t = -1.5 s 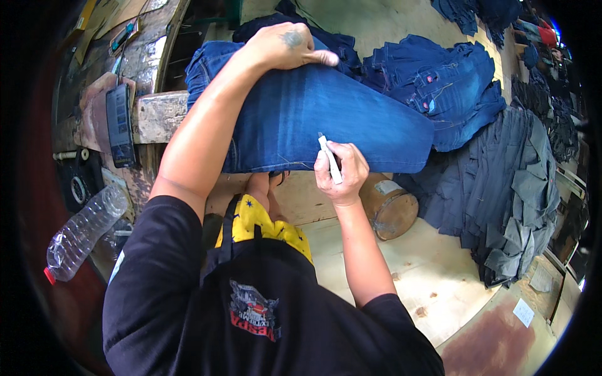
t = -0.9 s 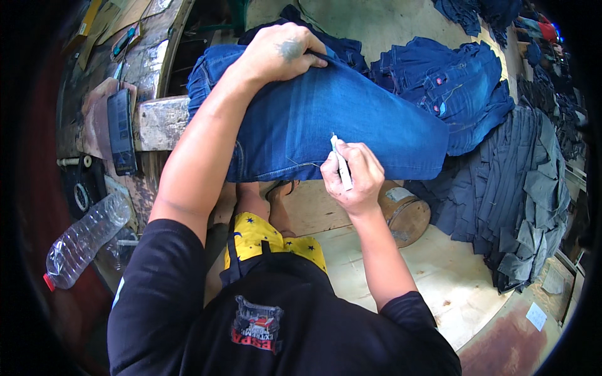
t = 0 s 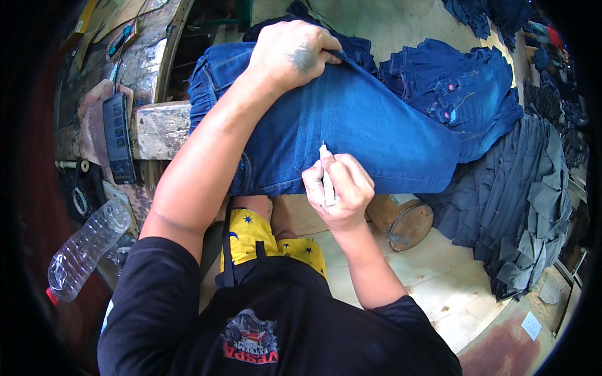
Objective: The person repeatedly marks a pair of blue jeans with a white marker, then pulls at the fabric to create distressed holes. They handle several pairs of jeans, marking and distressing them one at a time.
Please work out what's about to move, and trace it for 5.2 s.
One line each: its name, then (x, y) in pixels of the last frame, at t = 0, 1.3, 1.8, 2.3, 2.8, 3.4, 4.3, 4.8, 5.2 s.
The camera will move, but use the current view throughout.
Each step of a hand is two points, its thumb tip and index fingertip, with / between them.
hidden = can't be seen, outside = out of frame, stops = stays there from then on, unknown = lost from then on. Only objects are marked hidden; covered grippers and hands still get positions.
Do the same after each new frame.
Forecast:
blue denim jeans: (322, 124) (322, 125) (317, 120) (319, 122) (320, 123) (320, 123) (325, 125) (336, 135) (341, 132)
white pen-shaped marking blade: (327, 175) (326, 175) (335, 145) (337, 154) (336, 158) (341, 162) (340, 162) (367, 147) (342, 142)
right hand: (325, 162)/(325, 162) (323, 161)/(324, 153) (328, 133)/(330, 129) (329, 140)/(334, 137) (332, 147)/(333, 139) (338, 149)/(340, 146) (337, 148)/(340, 149) (351, 138)/(345, 130) (329, 136)/(329, 131)

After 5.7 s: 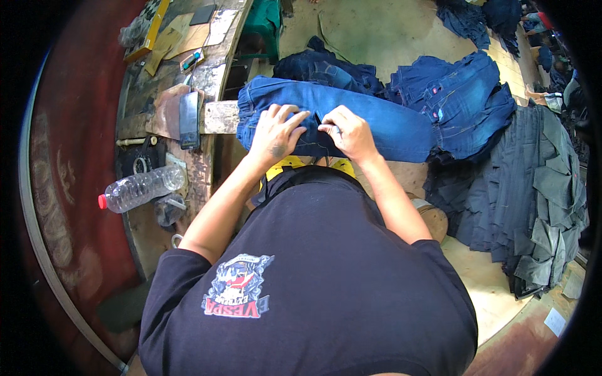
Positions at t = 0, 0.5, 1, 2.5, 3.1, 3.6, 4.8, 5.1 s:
white pen-shaped marking blade: (336, 129) (340, 129) (354, 123) (351, 129) (352, 129) (355, 131) (352, 131) (360, 126)
left hand: (304, 129)/(307, 115) (310, 137)/(315, 120) (321, 129)/(319, 131) (315, 130)/(316, 133) (318, 130)/(317, 136) (312, 132)/(315, 135) (318, 132)/(319, 134) (309, 132)/(311, 132)
right hand: (323, 127)/(327, 123) (330, 125)/(329, 122) (334, 118)/(337, 132) (336, 126)/(342, 139) (337, 127)/(343, 140) (336, 126)/(341, 139) (329, 127)/(330, 133) (339, 123)/(336, 128)

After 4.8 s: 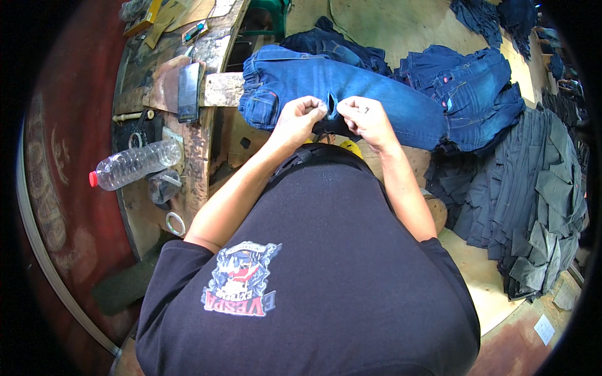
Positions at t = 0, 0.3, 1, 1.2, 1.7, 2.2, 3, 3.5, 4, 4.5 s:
blue denim jeans: (339, 96) (339, 96) (337, 96) (340, 96) (338, 94) (342, 97) (342, 97) (339, 96) (341, 100) (352, 102)
white pen-shaped marking blade: (362, 110) (371, 105) (370, 118) (353, 113) (351, 115) hidden hidden hidden (434, 112) (456, 136)
left hand: (325, 109)/(326, 111) (316, 108)/(318, 109) (325, 113)/(312, 109) (326, 114)/(313, 108) (324, 113)/(313, 108) (330, 111)/(328, 112) (266, 70)/(254, 68) (312, 94)/(299, 88) (265, 80)/(238, 63) (271, 58)/(283, 73)
right hand: (338, 104)/(338, 111) (349, 100)/(346, 105) (345, 112)/(344, 117) (333, 111)/(333, 116) (332, 112)/(334, 113) (373, 104)/(378, 122) (383, 113)/(384, 126) (380, 114)/(382, 128) (419, 103)/(422, 102) (451, 123)/(455, 129)

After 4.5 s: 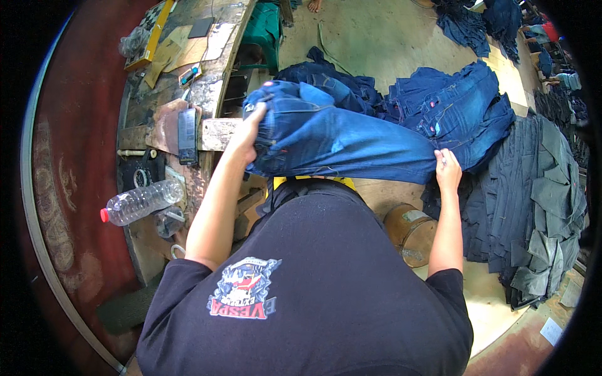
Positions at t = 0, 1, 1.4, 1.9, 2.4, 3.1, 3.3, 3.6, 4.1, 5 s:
blue denim jeans: (339, 141) (342, 145) (320, 142) (335, 148) (340, 146) stops
white pen-shaped marking blade: (443, 162) hidden hidden (376, 169) (377, 152) (368, 162) (366, 171) (378, 148) (374, 147) (378, 150)
left hand: (261, 103)/(273, 116) (272, 121)/(276, 133) (210, 129)/(213, 130) (389, 127)/(371, 120) (377, 122)/(371, 117) stops
right hand: (437, 150)/(441, 155) (438, 164)/(439, 155) (377, 122)/(379, 114) (371, 161)/(375, 160) (375, 143)/(379, 143) (367, 153)/(370, 154) (365, 163)/(367, 162) (374, 140)/(377, 139) stops

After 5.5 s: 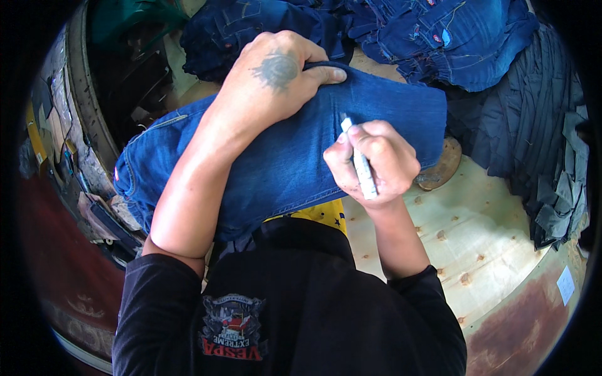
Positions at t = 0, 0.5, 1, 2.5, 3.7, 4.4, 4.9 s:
blue denim jeans: (285, 152) (289, 152) (287, 152) (286, 170) (287, 154) (282, 158) (282, 157)
white pen-shaped marking blade: (359, 158) (356, 156) (362, 161) (375, 149) (398, 130) (398, 141) (395, 140)
left hand: (337, 75)/(321, 64) (335, 75)/(322, 64) (338, 76)/(325, 67) (276, 139)/(273, 134) (317, 148)/(324, 154) (322, 143)/(327, 162) (314, 144)/(327, 152)
right hand: (346, 130)/(351, 136) (346, 130)/(352, 136) (347, 133)/(355, 136) (369, 135)/(367, 134) (367, 130)/(378, 153) (367, 139)/(384, 160) (364, 138)/(384, 158)

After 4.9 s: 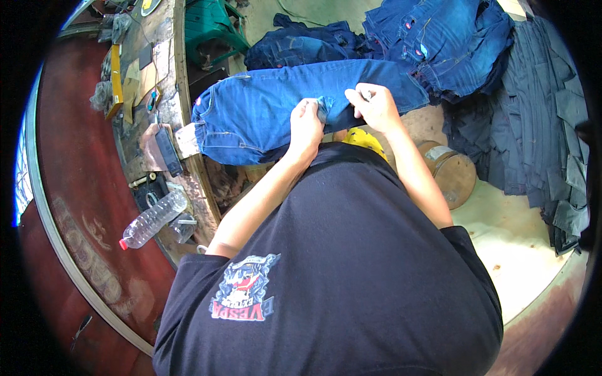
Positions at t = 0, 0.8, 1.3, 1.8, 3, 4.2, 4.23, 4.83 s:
blue denim jeans: (299, 102) (300, 102) (297, 101) (300, 101) (291, 108) (274, 98) stops
white pen-shaped marking blade: (366, 94) (366, 94) (367, 94) (369, 94) hidden (254, 113) stops
left hand: (318, 97)/(326, 104) (318, 107)/(324, 114) (328, 98)/(329, 104) (328, 99)/(331, 111) (243, 127)/(236, 116) (260, 89)/(263, 83) stops
right hand: (346, 92)/(362, 107) (346, 93)/(361, 108) (346, 93)/(365, 108) (347, 94)/(365, 109) (416, 63)/(426, 70) (256, 105)/(253, 102) stops

